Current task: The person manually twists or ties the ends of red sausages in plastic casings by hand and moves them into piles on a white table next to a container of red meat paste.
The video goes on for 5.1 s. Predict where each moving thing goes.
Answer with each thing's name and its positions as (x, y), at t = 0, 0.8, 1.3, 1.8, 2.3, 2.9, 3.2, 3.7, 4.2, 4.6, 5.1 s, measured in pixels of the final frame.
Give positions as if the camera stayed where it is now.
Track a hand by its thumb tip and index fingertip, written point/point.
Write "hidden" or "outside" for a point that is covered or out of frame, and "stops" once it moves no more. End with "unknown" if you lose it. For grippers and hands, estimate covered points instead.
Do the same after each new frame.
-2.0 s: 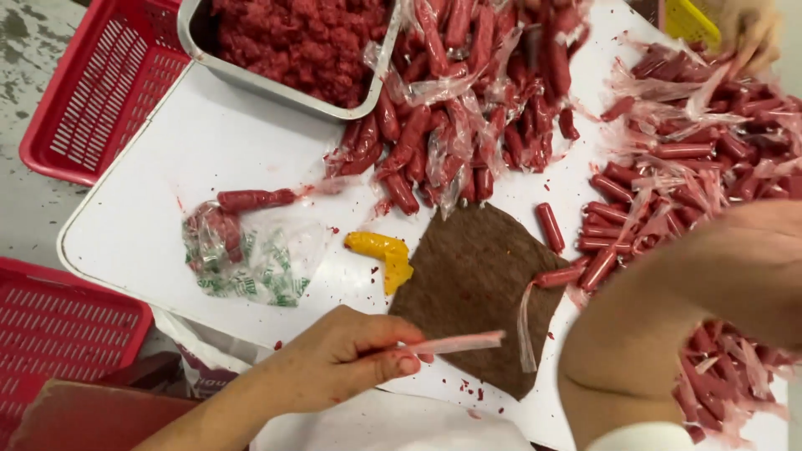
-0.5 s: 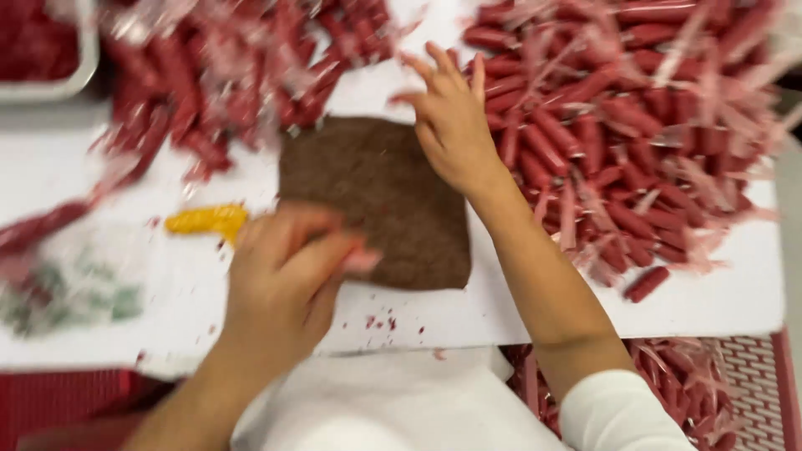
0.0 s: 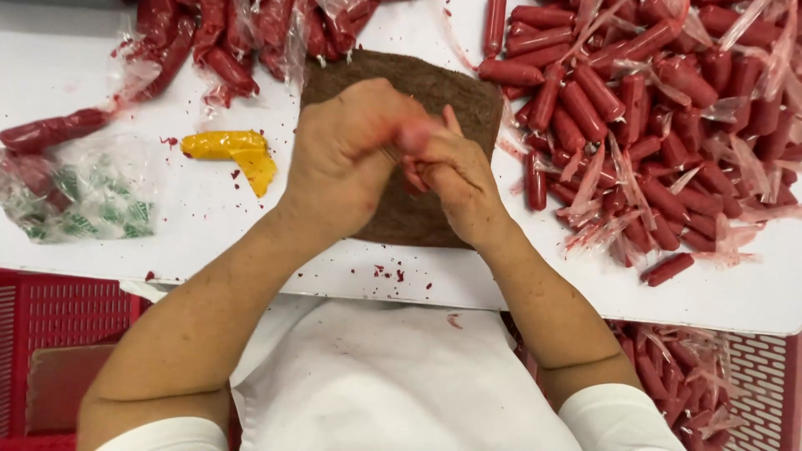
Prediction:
red sausage in plastic casing: (414, 169) (418, 251) (397, 210) (444, 220) (424, 207) (404, 193) (422, 192) (479, 170) (531, 35) stops
red sausage in plastic casing: hidden hidden hidden hidden hidden hidden hidden hidden hidden (497, 93) (445, 177)
left hand: (408, 134)/(422, 141) (382, 288)/(382, 293) (438, 234)/(434, 247) (430, 213)/(409, 213) (430, 228)/(404, 211) (418, 231)/(410, 210) (423, 177)/(431, 171) (452, 76)/(449, 67) outside (484, 105)/(481, 97) (407, 186)/(396, 129)
right hand: (430, 173)/(423, 191) (432, 276)/(419, 289) (442, 203)/(441, 206) (438, 213)/(429, 224) (430, 220)/(411, 205) (411, 185)/(415, 171) (409, 189)/(430, 166) (506, 111)/(488, 115) (502, 135)/(491, 119) (529, 119)/(508, 75) (495, 123)/(463, 148)

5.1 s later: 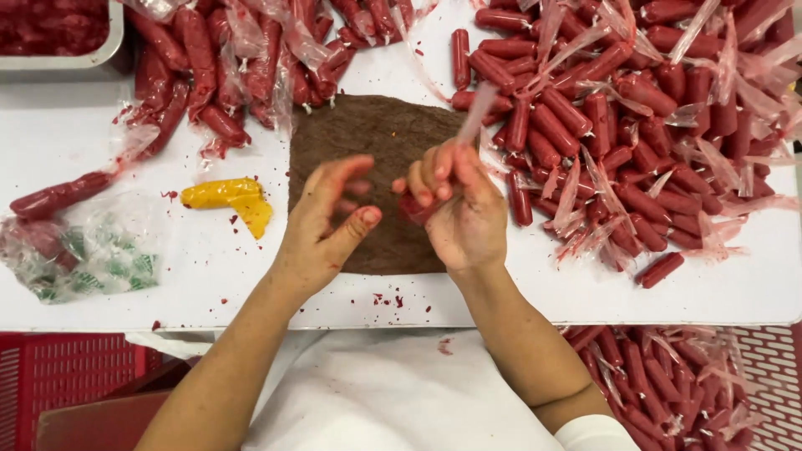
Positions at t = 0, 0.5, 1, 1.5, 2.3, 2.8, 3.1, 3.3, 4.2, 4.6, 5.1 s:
red sausage in plastic casing: (424, 203) (402, 268) (398, 216) (383, 233) (340, 242) (276, 267) (107, 344) (80, 354) (399, 217) (443, 240) (417, 267)
left hand: (388, 214)/(374, 163) (420, 162)/(407, 173) (367, 166)/(353, 122) (395, 235)/(381, 239) (360, 258)/(360, 217) (295, 289)/(295, 242) (125, 363)/(68, 379) (102, 376)/(57, 385) (401, 223)/(419, 195) (453, 221)/(470, 233) (328, 293)/(364, 275)
right hand: (463, 150)/(437, 175) (412, 238)/(411, 251) (434, 189)/(422, 180) (452, 241)/(461, 205) (349, 228)/(335, 230) (307, 227)/(289, 222) (490, 22)/(496, 36) outside (407, 209)/(398, 219) (445, 233)/(441, 244) (446, 260)/(445, 264)

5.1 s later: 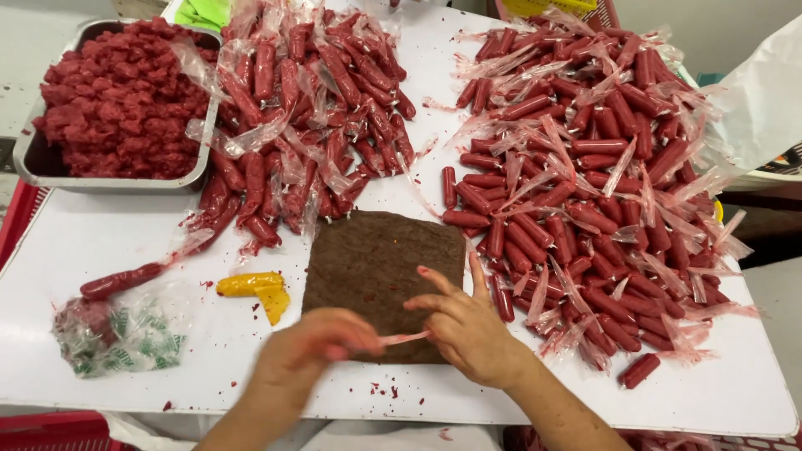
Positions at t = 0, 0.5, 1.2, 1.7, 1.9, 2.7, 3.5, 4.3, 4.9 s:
red sausage in plastic casing: (404, 341) (385, 363) (381, 273) (386, 325) (402, 322) hidden hidden hidden hidden
red sausage in plastic casing: hidden hidden hidden hidden hidden hidden hidden (449, 178) (364, 307)
left hand: (331, 344)/(360, 336) (360, 428)/(358, 430) (402, 317)/(407, 320) (401, 359)/(393, 306) (408, 351)/(392, 324) (417, 313)/(420, 322) (418, 156)/(416, 141) (459, 172)/(449, 176) (366, 231)/(374, 220)
right hand: (427, 331)/(426, 336) (393, 409)/(384, 419) (400, 301)/(398, 308) (400, 326)/(396, 335) (400, 328)/(395, 332) (404, 324)/(400, 308) (439, 273)/(432, 259) (457, 223)/(468, 188) (380, 265)/(380, 276)

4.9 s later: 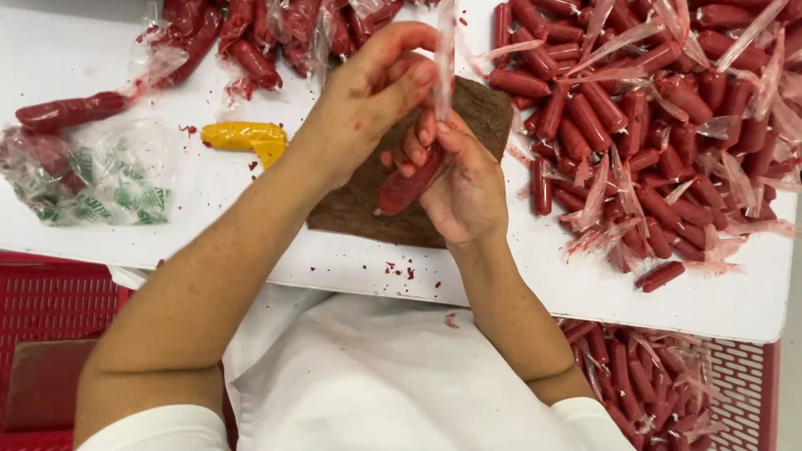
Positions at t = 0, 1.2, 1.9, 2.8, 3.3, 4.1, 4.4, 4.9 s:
red sausage in plastic casing: (409, 183) (391, 226) (401, 180) (412, 211) hidden hidden hidden hidden
red sausage in plastic casing: hidden hidden hidden hidden hidden hidden (466, 121) (421, 213)
left hand: (427, 71)/(437, 57) (374, 288)/(379, 299) (426, 212)/(423, 220) (422, 227)/(410, 191) (443, 218)/(434, 232) outside (488, 90)/(487, 85) (418, 209)/(431, 208)
right hand: (436, 129)/(434, 144) (394, 277)/(380, 279) (435, 205)/(430, 207) (411, 194)/(426, 181) (432, 240)/(418, 219) (496, 196)/(494, 158) (485, 178)/(507, 113) (564, 164)/(532, 124)

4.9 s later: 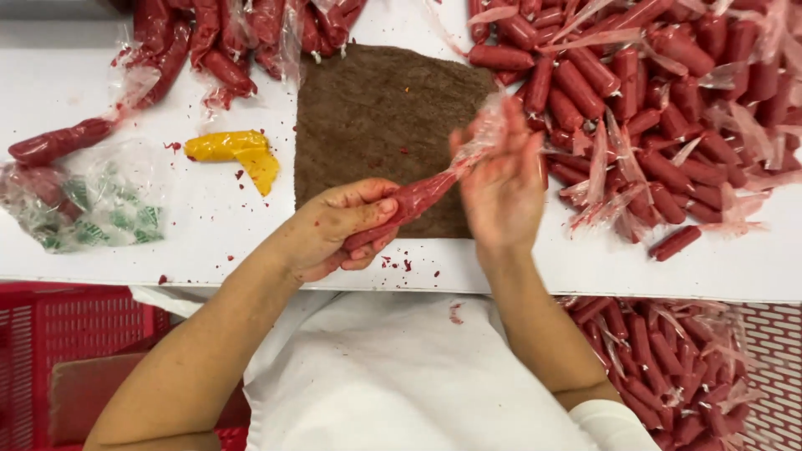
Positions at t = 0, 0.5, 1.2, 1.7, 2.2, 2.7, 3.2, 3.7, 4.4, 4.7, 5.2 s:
red sausage in plastic casing: (399, 208) (432, 195) (406, 189) (406, 217) (394, 241) (356, 215) (283, 227) (110, 262) (346, 213) (422, 197) (396, 200)
left hand: (394, 205)/(408, 202) (439, 174)/(454, 165) (312, 205)/(352, 205) (420, 229)/(408, 193) (408, 252)/(387, 256) (382, 244)/(381, 207) (328, 260)/(336, 202) (123, 248)/(158, 244) (357, 150)/(379, 128) (431, 137)/(431, 158) (359, 250)/(380, 258)
right hand: (542, 141)/(504, 102) (426, 188)/(424, 211) (398, 229)/(380, 231) (448, 194)/(453, 172) (419, 232)/(410, 217) (366, 218)/(357, 218) (304, 218)/(297, 208) outside (367, 155)/(351, 170) (425, 186)/(418, 206) (378, 247)/(377, 245)

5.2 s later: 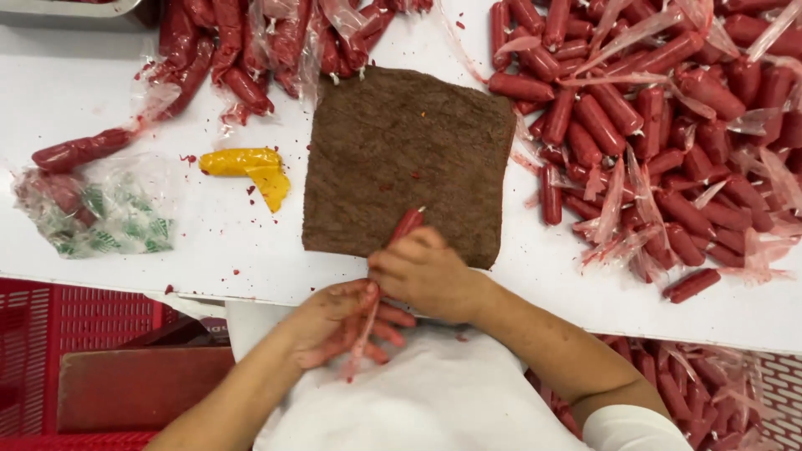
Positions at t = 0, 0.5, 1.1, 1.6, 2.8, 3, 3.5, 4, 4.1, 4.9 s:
red sausage in plastic casing: (406, 228) (404, 297) (425, 217) (422, 214) hidden hidden hidden hidden hidden hidden
red sausage in plastic casing: hidden hidden hidden hidden hidden hidden hidden (395, 230) (393, 233) (365, 270)
left hand: (365, 277)/(386, 285) (400, 277)/(412, 276) (425, 231)/(412, 252) (435, 260)/(420, 228) outside (406, 8)/(403, 12) outside (393, 242)/(388, 207) (388, 243)/(383, 201) (383, 277)/(350, 287)
right hand: (384, 275)/(384, 272) (448, 285)/(446, 286) (434, 233)/(430, 238) (417, 219)/(420, 207) (470, 204)/(455, 186) (455, 187)/(440, 171) (419, 193)/(406, 184) (485, 156)/(450, 167) (484, 156)/(450, 173) (416, 261)/(392, 253)

